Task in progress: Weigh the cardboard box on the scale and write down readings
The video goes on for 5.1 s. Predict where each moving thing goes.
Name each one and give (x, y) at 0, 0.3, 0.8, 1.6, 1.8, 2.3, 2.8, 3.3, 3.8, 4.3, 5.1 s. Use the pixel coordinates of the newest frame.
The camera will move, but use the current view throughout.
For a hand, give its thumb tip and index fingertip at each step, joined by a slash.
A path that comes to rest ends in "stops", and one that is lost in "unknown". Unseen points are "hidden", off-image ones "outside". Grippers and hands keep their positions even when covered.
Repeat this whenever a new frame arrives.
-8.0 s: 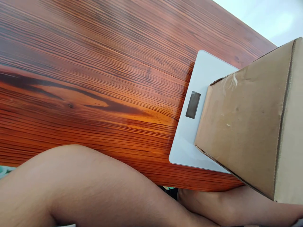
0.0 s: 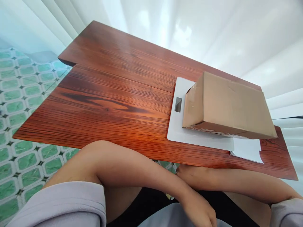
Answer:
brown cardboard box: (227, 106) (227, 106) (227, 106) (227, 106) (227, 106) (223, 109) (222, 110) (215, 106) (173, 86) (140, 88) (138, 92)
left hand: outside outside outside (211, 105)/(216, 79) (207, 105)/(207, 79) (218, 106)/(197, 85) (215, 107)/(202, 88) (205, 103)/(190, 79) (127, 70)/(119, 46) (85, 75)/(81, 62) (88, 91)/(67, 72)
right hand: (181, 175)/(184, 179) (184, 192)/(187, 193) (298, 169)/outside (292, 123)/(289, 107) (277, 121)/(271, 104) (263, 121)/(252, 109) (263, 123)/(245, 114) (262, 123)/(240, 113) (211, 101)/(204, 91) (167, 96)/(168, 88) (156, 104)/(161, 91)

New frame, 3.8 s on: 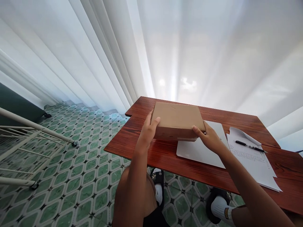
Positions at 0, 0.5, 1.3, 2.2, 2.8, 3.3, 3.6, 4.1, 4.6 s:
brown cardboard box: (178, 120) (160, 123) (159, 126) (150, 126) stops
black pen: (250, 146) (250, 146) (250, 146) (250, 146) (250, 146) (250, 146) (251, 144) (265, 143) (289, 162)
left hand: (158, 117)/(155, 109) (143, 120)/(141, 116) (140, 126)/(133, 119) (196, 134)/(202, 130) (237, 188)/(245, 191) (266, 197)/(273, 196) (264, 197)/(275, 193) (263, 198)/(270, 190) (263, 198)/(267, 190)
right hand: (193, 126)/(194, 122) (172, 125)/(174, 122) (168, 130)/(171, 124) (220, 136)/(215, 136) (249, 145)/(252, 153) (254, 148)/(253, 141) (253, 149)/(250, 144) (264, 147)/(263, 147) (265, 153)/(266, 159)

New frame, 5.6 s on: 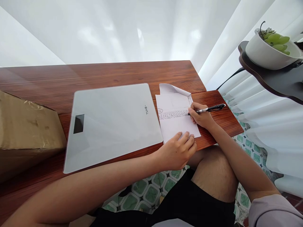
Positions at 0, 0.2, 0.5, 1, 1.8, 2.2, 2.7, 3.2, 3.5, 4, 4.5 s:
black pen: (207, 110) (207, 110) (207, 109) (207, 109) (214, 106) (188, 108) (181, 107) (179, 104) (175, 108) stops
left hand: (190, 154)/(193, 143) (190, 154)/(193, 143) (190, 154)/(194, 143) (189, 154)/(194, 143) (190, 154)/(194, 143) (189, 154)/(193, 143) (190, 155)/(194, 144) (191, 154)/(193, 144) (193, 155)/(196, 149) (178, 171)/(181, 162) (118, 172)/(119, 169)
right hand: (188, 109)/(194, 115) (188, 109)/(194, 115) (188, 109)/(193, 115) (188, 109)/(194, 115) (193, 103)/(197, 109) (189, 105)/(190, 101) (189, 106)/(187, 102) (188, 105)/(187, 101) (185, 96)/(183, 103) (175, 102)/(178, 112) (168, 106)/(174, 114)

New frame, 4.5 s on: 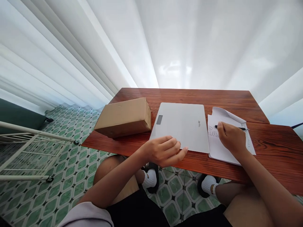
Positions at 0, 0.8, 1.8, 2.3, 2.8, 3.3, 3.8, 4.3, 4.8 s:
brown cardboard box: (124, 117) (124, 117) (124, 117) (124, 118) (126, 118) (126, 118) (126, 117) (125, 114) (124, 109)
left hand: (182, 152)/(184, 150) (161, 149)/(163, 149) (101, 119)/(100, 109) (102, 119)/(100, 109) (105, 119)/(100, 114) (105, 119)/(100, 114) (105, 119)/(101, 113) (103, 117)/(98, 109) (99, 116)/(94, 105)
right hand: (219, 124)/(223, 134) (219, 128)/(223, 136) (147, 113)/(150, 109) (139, 114)/(147, 105) (140, 114)/(145, 108) (139, 114)/(145, 107) (139, 114)/(145, 106) (140, 113)/(146, 103) (143, 113)/(148, 98)

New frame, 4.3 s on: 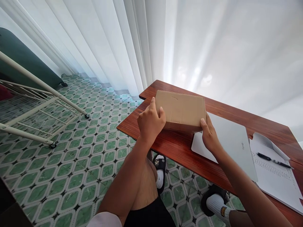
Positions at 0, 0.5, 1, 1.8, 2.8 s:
brown cardboard box: (180, 112) (188, 108) (212, 111) (246, 128) (251, 137)
left hand: (160, 109)/(153, 98) (164, 108)/(157, 94) (185, 112)/(180, 96) (226, 142)/(214, 111) (225, 145)/(218, 119)
right hand: (202, 118)/(202, 108) (212, 120)/(214, 106) (239, 129)/(243, 112) (262, 157)/(278, 138) (279, 161)/(285, 143)

